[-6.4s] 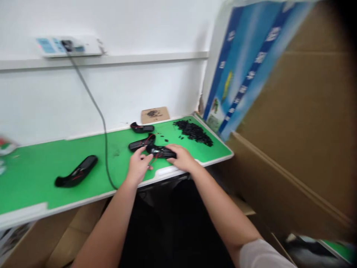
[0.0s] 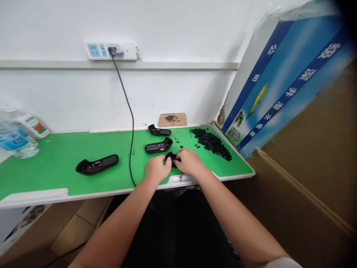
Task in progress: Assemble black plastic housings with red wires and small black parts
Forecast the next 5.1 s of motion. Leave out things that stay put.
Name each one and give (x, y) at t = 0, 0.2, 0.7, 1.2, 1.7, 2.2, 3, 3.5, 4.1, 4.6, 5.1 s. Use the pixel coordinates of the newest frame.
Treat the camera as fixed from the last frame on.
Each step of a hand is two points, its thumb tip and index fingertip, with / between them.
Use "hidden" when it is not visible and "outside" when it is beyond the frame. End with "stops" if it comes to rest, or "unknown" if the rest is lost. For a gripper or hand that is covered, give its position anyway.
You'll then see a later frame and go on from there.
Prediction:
black plastic housing with red wires: (172, 159) (172, 159) (177, 162) (175, 164) (169, 161) (168, 163) (165, 162) stops
left hand: (169, 158)/(166, 166) (169, 156)/(166, 164) (167, 153)/(167, 160) (183, 178)/(180, 156) (180, 172)/(174, 151) (179, 171)/(174, 152) (178, 172)/(176, 152) (177, 172)/(176, 153) (176, 171)/(176, 154) (178, 173)/(176, 156) unknown
right hand: (175, 160)/(176, 163) (175, 159)/(174, 163) (191, 150)/(189, 153) (192, 155)/(188, 158) (187, 165)/(185, 162) (181, 166)/(177, 164) (173, 159)/(170, 161) (173, 161)/(167, 162) (173, 160)/(166, 160) (173, 159)/(170, 163) (172, 162)/(169, 165)

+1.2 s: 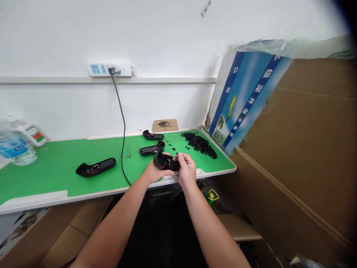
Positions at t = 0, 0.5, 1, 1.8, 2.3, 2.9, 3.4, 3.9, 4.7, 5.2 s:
black plastic housing with red wires: (167, 162) (161, 160) (161, 160) (158, 160) (158, 161) (157, 160) (158, 160) (158, 160) (157, 161) (153, 163)
left hand: (174, 174)/(171, 156) (171, 169)/(166, 151) (171, 168)/(166, 152) (170, 169)/(167, 153) (169, 170)/(168, 153) (168, 169)/(168, 154) (170, 170)/(168, 156) unknown
right hand: (180, 153)/(178, 157) (176, 161)/(175, 159) (171, 162)/(168, 160) (165, 157)/(162, 160) (164, 159)/(160, 160) (164, 158)/(159, 158) (165, 158)/(163, 162) (164, 161)/(162, 164) (161, 162)/(161, 159) (162, 164)/(161, 160)

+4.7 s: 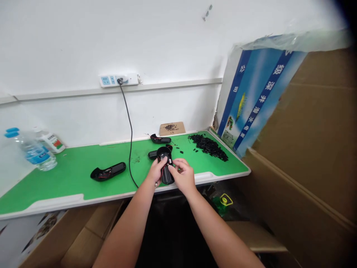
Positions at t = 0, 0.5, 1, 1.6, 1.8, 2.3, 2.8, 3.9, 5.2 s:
black plastic housing with red wires: (166, 165) (162, 167) (162, 168) (161, 162) (161, 162) (161, 164) (159, 167) (161, 165) (159, 145)
left hand: (167, 157)/(168, 160) (167, 161)/(166, 160) (167, 162)/(167, 162) (168, 159)/(165, 159) (168, 160)/(165, 159) (167, 161)/(166, 161) (161, 156)/(163, 161) (160, 155)/(163, 159) (165, 139)/(162, 138)
right hand: (170, 165)/(170, 162) (171, 168)/(170, 164) (167, 174)/(169, 180) (162, 169)/(168, 176) (162, 169)/(166, 177) (165, 169)/(167, 178) (182, 157)/(179, 162) (178, 156)/(178, 156) (188, 153)/(187, 152)

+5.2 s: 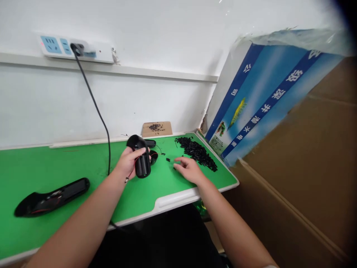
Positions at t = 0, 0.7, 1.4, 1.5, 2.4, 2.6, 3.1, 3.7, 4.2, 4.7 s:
black plastic housing with red wires: (140, 156) (140, 153) (138, 162) (138, 161) (146, 162) stops
small black plastic part: (175, 167) (192, 165) stops
small black plastic part: hidden (185, 157) (176, 147) (160, 141) (158, 149) (156, 150) (153, 151) stops
left hand: (149, 149)/(145, 145) (145, 145)/(144, 143) (141, 152)/(145, 150) (141, 152)/(144, 151) (150, 152)/(152, 152) (150, 151)/(153, 152) (152, 152)/(152, 150) (152, 152)/(152, 151) (152, 151)/(150, 149) (153, 152)/(149, 148)
right hand: (176, 163)/(175, 161) (186, 160)/(185, 156) (176, 148)/(178, 146) (163, 145)/(163, 140) (161, 150)/(159, 147) (159, 153)/(159, 149) (155, 154)/(152, 153) (157, 155)/(150, 154) (155, 155)/(150, 154) (154, 154)/(154, 153)

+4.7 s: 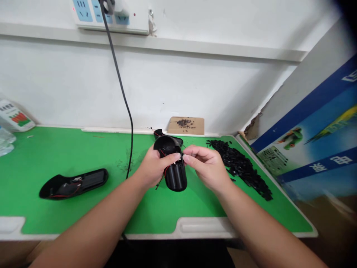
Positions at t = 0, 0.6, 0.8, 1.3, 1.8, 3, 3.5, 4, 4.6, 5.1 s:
left hand: (182, 155)/(176, 148) (180, 154)/(172, 145) (180, 153)/(173, 147) (180, 152)/(171, 143) (179, 154)/(170, 143) (177, 154)/(170, 141) (178, 152)/(170, 141) (178, 153)/(170, 142) (179, 157)/(169, 148) (177, 157)/(166, 150)
right hand: (183, 158)/(183, 155) (184, 159)/(179, 154) (183, 164)/(180, 151) (182, 163)/(177, 149) (180, 163)/(174, 158) (180, 163)/(176, 154) (180, 163)/(176, 155) (179, 163)/(174, 157) (179, 165)/(175, 167) (178, 164)/(174, 169)

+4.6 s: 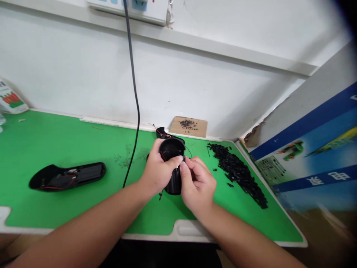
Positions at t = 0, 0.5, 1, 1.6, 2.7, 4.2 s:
black plastic housing with red wires: (173, 165) (172, 166) (171, 164) (173, 163) (171, 162) (169, 158)
left hand: (184, 158)/(173, 147) (182, 157)/(170, 149) (183, 154)/(181, 152) (184, 154)/(174, 143) (176, 161)/(169, 144) (175, 154)/(166, 141)
right hand: (183, 165)/(179, 167) (182, 165)/(177, 170) (188, 149)/(181, 158) (184, 155)/(182, 158) (179, 165)/(175, 161) (180, 161)/(175, 156)

